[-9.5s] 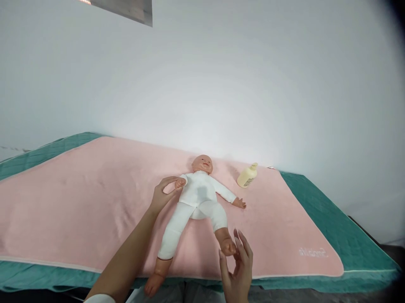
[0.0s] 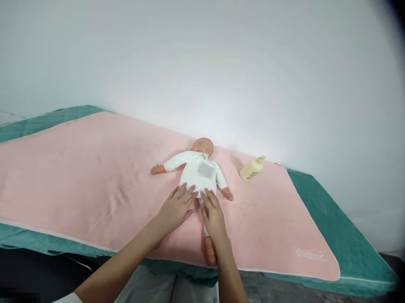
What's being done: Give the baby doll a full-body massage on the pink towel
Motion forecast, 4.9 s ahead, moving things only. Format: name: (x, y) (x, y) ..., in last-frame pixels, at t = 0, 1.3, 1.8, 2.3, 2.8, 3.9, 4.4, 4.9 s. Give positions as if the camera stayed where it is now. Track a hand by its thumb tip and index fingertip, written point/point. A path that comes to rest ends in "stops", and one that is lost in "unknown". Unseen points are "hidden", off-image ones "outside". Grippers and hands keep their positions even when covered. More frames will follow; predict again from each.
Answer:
left hand: (192, 207)/(199, 194) (198, 197)/(200, 187) (197, 194)/(200, 186) (199, 183)/(200, 183) (197, 180)/(199, 182) (197, 179)/(204, 174) (193, 171)/(203, 171) (189, 170)/(203, 167)
right hand: (204, 205)/(200, 191) (207, 196)/(201, 188) (210, 195)/(202, 188) (210, 188)/(202, 184) (209, 188)/(202, 184) (208, 184)/(206, 173) (209, 174)/(201, 169) (209, 170)/(201, 164)

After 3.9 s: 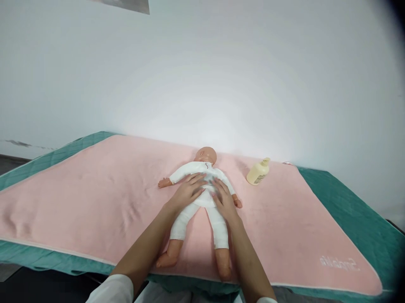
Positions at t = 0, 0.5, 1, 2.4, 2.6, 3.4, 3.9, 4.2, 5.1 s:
left hand: (203, 188)/(209, 183) (198, 181)/(208, 180) (194, 180)/(207, 176) (196, 182)/(208, 175) (197, 181)/(207, 175) (200, 197)/(207, 198) (200, 201)/(204, 205) (200, 202)/(203, 205) (197, 197)/(203, 199)
right hand: (214, 193)/(211, 182) (214, 182)/(206, 178) (214, 178)/(206, 173) (208, 178)/(206, 170) (207, 178)/(205, 171) (215, 189)/(210, 189) (210, 199)/(209, 209) (209, 201)/(208, 210) (213, 193)/(207, 199)

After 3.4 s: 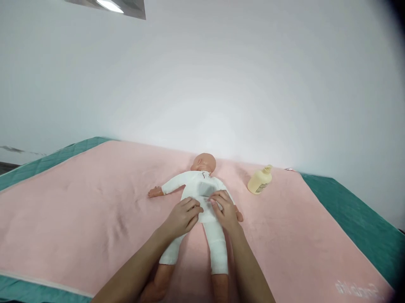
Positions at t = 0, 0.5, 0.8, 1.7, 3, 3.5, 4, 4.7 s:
left hand: (196, 211)/(204, 213) (196, 215)/(201, 219) (196, 216)/(200, 219) (193, 210)/(199, 212) (196, 209)/(202, 203) (199, 210)/(203, 196) (201, 210)/(203, 195) (203, 189)/(205, 191)
right hand: (213, 201)/(207, 201) (207, 213)/(206, 224) (206, 214)/(205, 226) (211, 206)/(205, 213) (215, 205)/(207, 202) (212, 205)/(206, 198) (212, 203)/(206, 197) (209, 191)/(204, 190)

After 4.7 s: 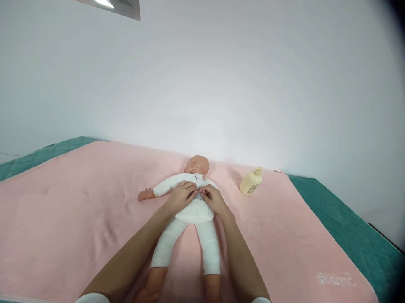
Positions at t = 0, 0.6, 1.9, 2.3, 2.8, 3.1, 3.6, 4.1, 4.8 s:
left hand: (197, 190)/(198, 193) (193, 190)/(197, 188) (194, 190)/(197, 184) (195, 190)/(197, 185) (190, 200)/(195, 195) (187, 222)/(194, 221) (193, 222)/(194, 224) (189, 218)/(196, 214) (188, 216)/(195, 212)
right hand: (202, 193)/(198, 191) (202, 192)/(198, 187) (201, 192)/(197, 183) (200, 192)/(196, 184) (207, 201)/(201, 195) (209, 223)/(201, 219) (204, 224)/(195, 224) (207, 222)/(200, 216) (206, 220)/(199, 214)

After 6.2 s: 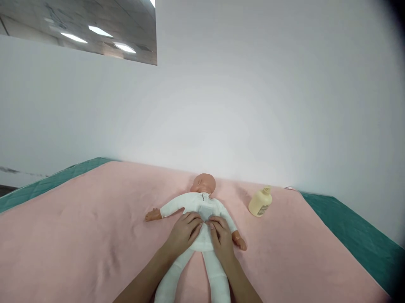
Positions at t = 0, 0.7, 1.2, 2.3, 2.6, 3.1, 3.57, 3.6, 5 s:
left hand: (199, 225)/(205, 225) (197, 224)/(205, 219) (198, 223)/(204, 217) (202, 210)/(202, 213) (202, 211)/(206, 208) (202, 211)/(205, 209) (201, 213)/(205, 206) (200, 214)/(205, 208) (194, 235)/(200, 235)
right hand: (213, 225)/(205, 223) (213, 225)/(207, 217) (212, 223)/(206, 216) (210, 213)/(203, 212) (211, 213)/(205, 206) (208, 211)/(203, 206) (211, 213)/(207, 204) (211, 213)/(207, 205) (213, 242)/(205, 237)

